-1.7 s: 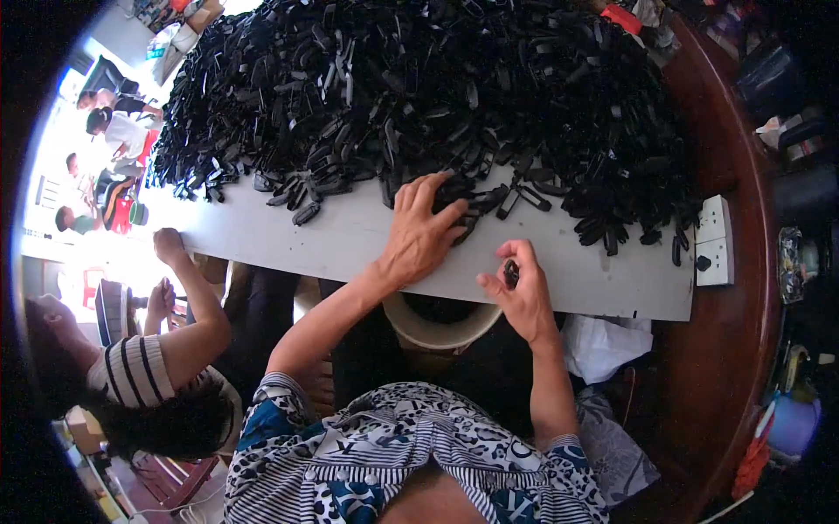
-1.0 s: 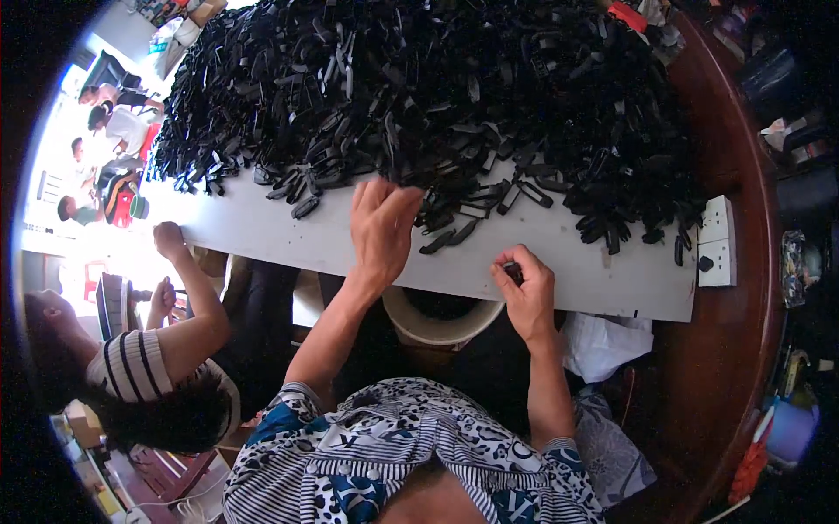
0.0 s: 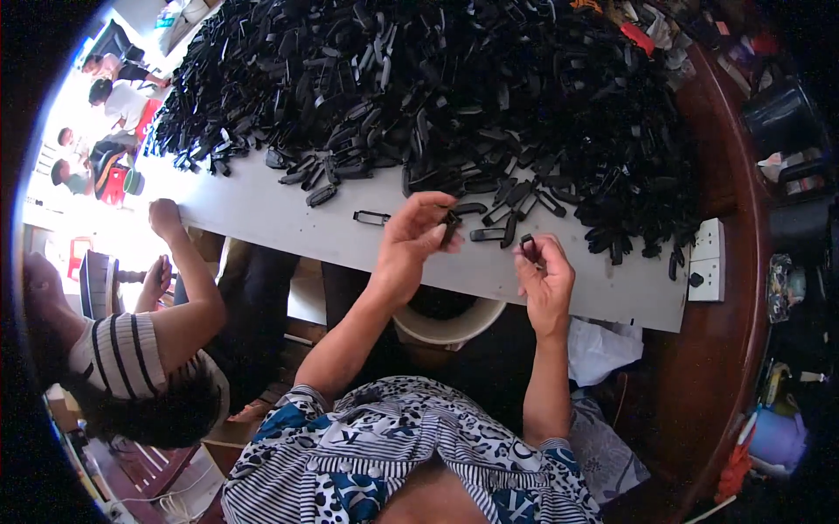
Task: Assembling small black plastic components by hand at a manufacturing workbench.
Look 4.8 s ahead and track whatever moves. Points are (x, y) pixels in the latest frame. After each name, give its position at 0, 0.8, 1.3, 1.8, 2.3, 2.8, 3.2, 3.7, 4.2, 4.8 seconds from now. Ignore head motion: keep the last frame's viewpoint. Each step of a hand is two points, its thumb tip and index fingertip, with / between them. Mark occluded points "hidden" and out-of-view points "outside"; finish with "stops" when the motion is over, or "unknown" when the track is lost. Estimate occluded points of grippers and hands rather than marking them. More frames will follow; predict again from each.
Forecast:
black plastic clip cover: (530, 249) (478, 249) (470, 249) (457, 273) hidden hidden hidden hidden hidden hidden
black plastic clip body: (448, 229) (453, 257) (452, 256) (454, 264) hidden hidden hidden hidden hidden hidden
black plastic clip frame: (372, 217) (372, 217) (372, 217) (372, 217) (372, 217) (379, 217) (386, 210) (441, 237) (511, 254) (508, 265)
black plastic clip piece: (488, 234) (488, 234) (488, 234) (488, 234) (488, 234) (480, 226) (474, 219) (467, 235) (516, 250) (514, 268)
black plastic clip frame: hidden (428, 217) (428, 217) (428, 217) (428, 217) (428, 217) (428, 217) (448, 233) (468, 250) (491, 244)
left hand: (442, 227)/(449, 209) (446, 233)/(466, 247) (445, 237)/(459, 247) (445, 251)/(450, 260) (457, 305)/(452, 293) (383, 230)/(382, 203) (389, 221)/(381, 205) (445, 248)/(443, 225) (454, 250)/(456, 246) (465, 230)/(457, 208)
right hand: (522, 252)/(526, 242) (475, 258)/(485, 246) (468, 257)/(481, 252) (453, 280)/(463, 276) (435, 317)/(452, 304) (472, 226)/(472, 209) (468, 223)/(472, 214) (444, 232)/(452, 222) (505, 247)/(501, 240) (486, 267)/(488, 266)

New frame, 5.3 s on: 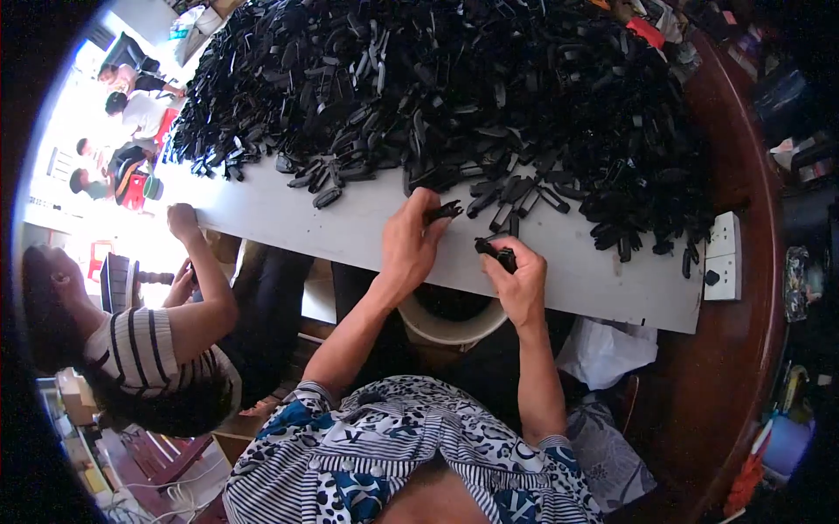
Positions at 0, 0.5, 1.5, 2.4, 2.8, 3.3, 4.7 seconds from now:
black plastic clip frame: (496, 253) (496, 260) (454, 263) (456, 287) hidden hidden hidden
black plastic clip piece: (507, 261) (515, 277) hidden hidden hidden (512, 293) (499, 258)
curved black plastic clip cover: (443, 212) (448, 250) (438, 248) (433, 269) hidden hidden hidden
left hand: (442, 224)/(433, 209) (450, 228)/(461, 233) (443, 238)/(449, 255) (457, 271)/(454, 266) (451, 191)/(464, 180) (482, 165)/(489, 150) (458, 224)/(480, 249)
right hand: (483, 256)/(485, 251) (491, 260)/(495, 255) (464, 276)/(472, 274) (438, 299)/(457, 285) (438, 321)/(458, 304) (491, 294)/(493, 287) (484, 254)/(498, 248)

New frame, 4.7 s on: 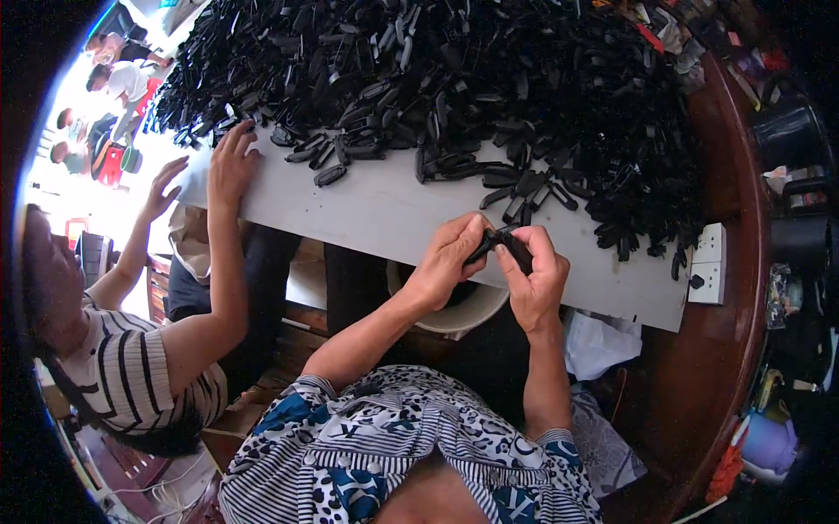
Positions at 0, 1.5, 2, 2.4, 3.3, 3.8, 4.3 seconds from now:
black plastic clip piece: (516, 250) (509, 278) hidden hidden hidden hidden hidden
black plastic clip body: hidden hidden hidden (512, 174) (499, 232) (495, 227) (495, 254)
black plastic clip cover: hidden hidden hidden (529, 276) (532, 228) (508, 225) (498, 247)
left hand: (478, 214)/(494, 240) (496, 260)/(500, 254) (527, 188)/(534, 171) (518, 158)/(520, 147) (502, 200)/(514, 218) (494, 207)/(495, 224) (488, 232)/(502, 239)
right hand: (500, 245)/(514, 241) (481, 281)/(492, 274) (453, 310)/(468, 294) (530, 275)/(520, 271) (528, 227)/(536, 225) (513, 237)/(521, 245) (494, 273)/(501, 230)

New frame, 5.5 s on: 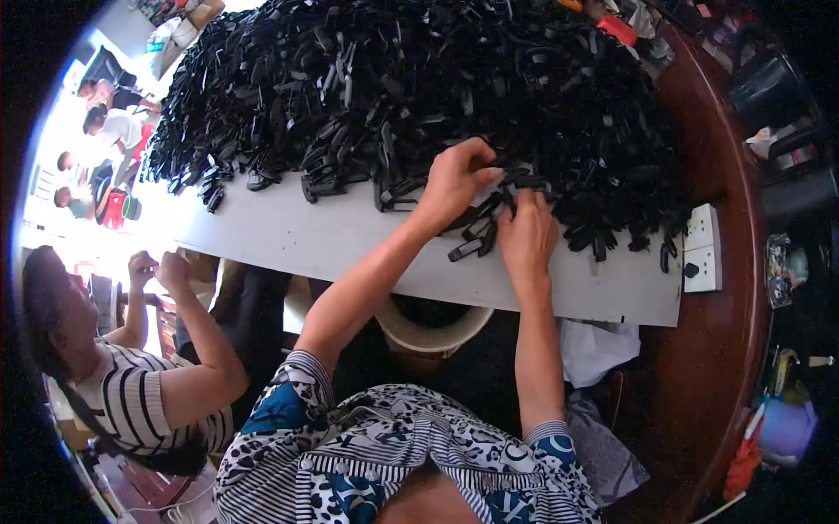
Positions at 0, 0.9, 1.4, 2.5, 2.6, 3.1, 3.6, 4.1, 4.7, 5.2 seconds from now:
black plastic clip frame: (464, 249) (464, 249) (464, 249) (464, 249) (464, 249) (464, 249) (482, 228) (501, 207) (494, 234) (459, 272)
black plastic clip body: hidden (444, 227) (455, 239) (441, 281) (437, 280) hidden hidden hidden hidden hidden
black plastic clip piece: (509, 200) (524, 212) (481, 233) (444, 284) (444, 286) hidden hidden hidden hidden hidden
black plastic clip cover: hidden hidden hidden hidden hidden hidden (449, 197) (446, 214) (442, 238) (436, 257)
left hand: (496, 176)/(486, 169) (440, 188)/(455, 222) (451, 213)/(469, 236) (426, 264)/(455, 274) (436, 282)/(442, 279) (455, 214)/(458, 199) (440, 184)/(439, 177) (451, 193)/(447, 184) (440, 216)/(453, 230) (429, 225)/(451, 259)
right hand: (509, 206)/(519, 200) (525, 213)/(513, 212) (474, 236)/(487, 236) (439, 298)/(440, 275) (437, 301)/(445, 289) (439, 311)/(439, 301) (471, 234)/(468, 215) (488, 211)/(504, 202) (496, 233)/(515, 217) (468, 275)/(472, 267)

